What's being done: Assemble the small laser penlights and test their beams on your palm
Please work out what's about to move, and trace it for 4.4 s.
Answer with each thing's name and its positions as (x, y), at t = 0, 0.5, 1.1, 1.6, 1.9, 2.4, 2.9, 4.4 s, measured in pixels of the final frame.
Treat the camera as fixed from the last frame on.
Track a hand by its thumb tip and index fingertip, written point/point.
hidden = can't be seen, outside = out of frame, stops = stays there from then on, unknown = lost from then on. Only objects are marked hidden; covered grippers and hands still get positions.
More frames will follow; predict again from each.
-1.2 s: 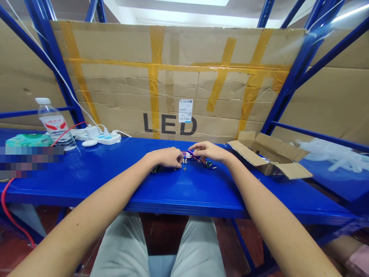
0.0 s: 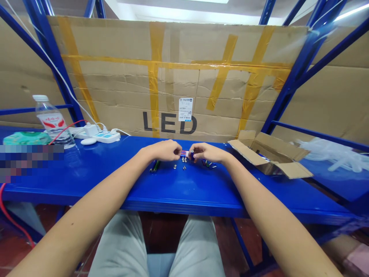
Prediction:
left hand: (177, 158)/(178, 159) (175, 164)/(176, 167) (185, 153)/(186, 154) (189, 149)/(190, 149) (189, 149)/(191, 149) (178, 167)/(181, 166) (183, 152)/(185, 153) (187, 149)/(188, 150)

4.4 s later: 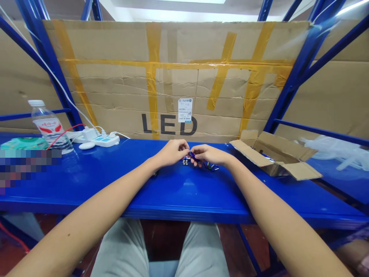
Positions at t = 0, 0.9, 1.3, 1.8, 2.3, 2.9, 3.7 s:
blue penlight barrel: (192, 155) (188, 150) (190, 149) (191, 151) (189, 151) (189, 150) (191, 146)
left hand: (188, 151)/(189, 152) (187, 148)/(187, 151) (187, 146)/(187, 150) (187, 149)/(187, 150) (187, 149)/(188, 151) (186, 149)/(187, 150) (189, 148)/(194, 145)
right hand: (195, 159)/(192, 160) (190, 150)/(188, 155) (191, 151)/(190, 150) (189, 153)/(190, 149) (189, 149)/(192, 156) (190, 151)/(190, 155) (188, 146)/(192, 153)

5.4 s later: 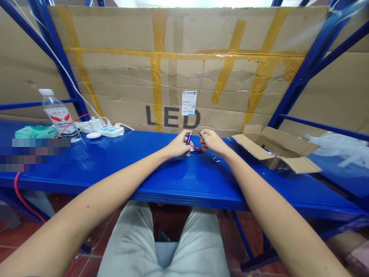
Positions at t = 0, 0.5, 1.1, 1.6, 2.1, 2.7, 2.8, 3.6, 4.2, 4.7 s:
blue penlight barrel: (201, 136) (192, 141) (191, 140) (193, 139) (192, 140) (192, 135) (192, 136) (190, 139) (191, 138) (193, 137)
left hand: (191, 148)/(195, 133) (191, 139)/(191, 138) (189, 138)/(189, 133) (189, 141)/(193, 134) (188, 143)/(193, 133) (188, 135)/(187, 134) (188, 133)/(186, 135) (183, 122)/(190, 132) (169, 117)/(185, 126) (170, 118)/(185, 127)
right hand: (202, 136)/(202, 136) (194, 144)/(191, 144) (191, 142)/(186, 139) (196, 137)/(191, 135) (193, 139)/(189, 136) (199, 138)/(196, 134) (197, 140)/(195, 137) (191, 143)/(193, 144) (194, 141)/(190, 143) (195, 139)/(191, 142)

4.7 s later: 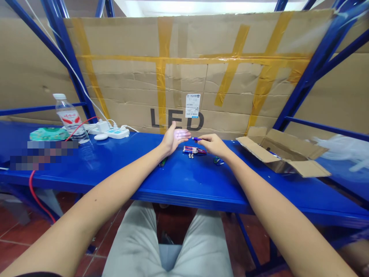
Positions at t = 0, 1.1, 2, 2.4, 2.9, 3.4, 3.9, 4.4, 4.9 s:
left hand: (174, 120)/(189, 129) (174, 120)/(188, 129) (174, 120)/(189, 130) (176, 121)/(190, 132) (183, 126)/(192, 134) (194, 142)/(194, 139) (192, 140)/(192, 139) stops
right hand: (198, 141)/(194, 144) (199, 143)/(194, 144) (202, 137)/(200, 140) (201, 141)/(198, 143) (198, 143)/(195, 143) (197, 147)/(194, 142) (201, 145)/(201, 139) (201, 144)/(201, 139) (204, 142)/(207, 137)

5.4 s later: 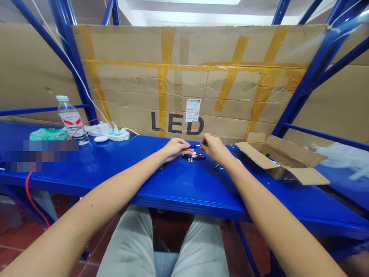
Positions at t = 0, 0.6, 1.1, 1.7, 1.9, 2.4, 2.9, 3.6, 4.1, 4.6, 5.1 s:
blue penlight head piece: (191, 146) (191, 147) (191, 150) (191, 154) (191, 154) (191, 153) (191, 153) (191, 152) (188, 149) (190, 146) hidden
left hand: (191, 145)/(190, 147) (191, 148)/(194, 145) (193, 150)/(195, 146) (194, 153)/(196, 149) (195, 153)/(196, 150) (193, 152)/(196, 149) (195, 152)/(196, 149) (192, 151)/(197, 146) (189, 149)/(195, 143) (191, 145)/(195, 144) (195, 143)/(195, 146)
right hand: (203, 146)/(203, 145) (200, 142)/(200, 144) (200, 142)/(200, 145) (200, 144)/(198, 145) (200, 145)/(197, 145) (199, 145)/(195, 142) (198, 144)/(201, 140) (206, 138)/(205, 139) (202, 148)/(201, 145) (199, 141)/(203, 140) (199, 144)/(202, 145)

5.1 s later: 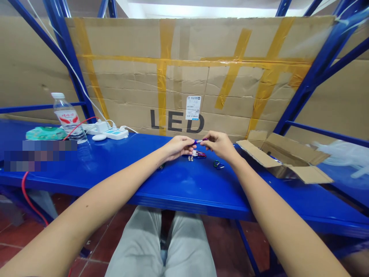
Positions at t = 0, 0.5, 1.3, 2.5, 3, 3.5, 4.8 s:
left hand: (195, 142)/(196, 144) (196, 143)/(196, 147) (198, 147)/(198, 146) (198, 148)/(198, 149) (198, 146)/(198, 152) (200, 147)/(200, 149) (200, 145)/(201, 142)
right hand: (199, 143)/(203, 144) (199, 145)/(198, 145) (198, 146)/(203, 147) (198, 149)/(203, 149) (198, 148)/(203, 148) (197, 148)/(203, 147) (199, 146)/(201, 152)

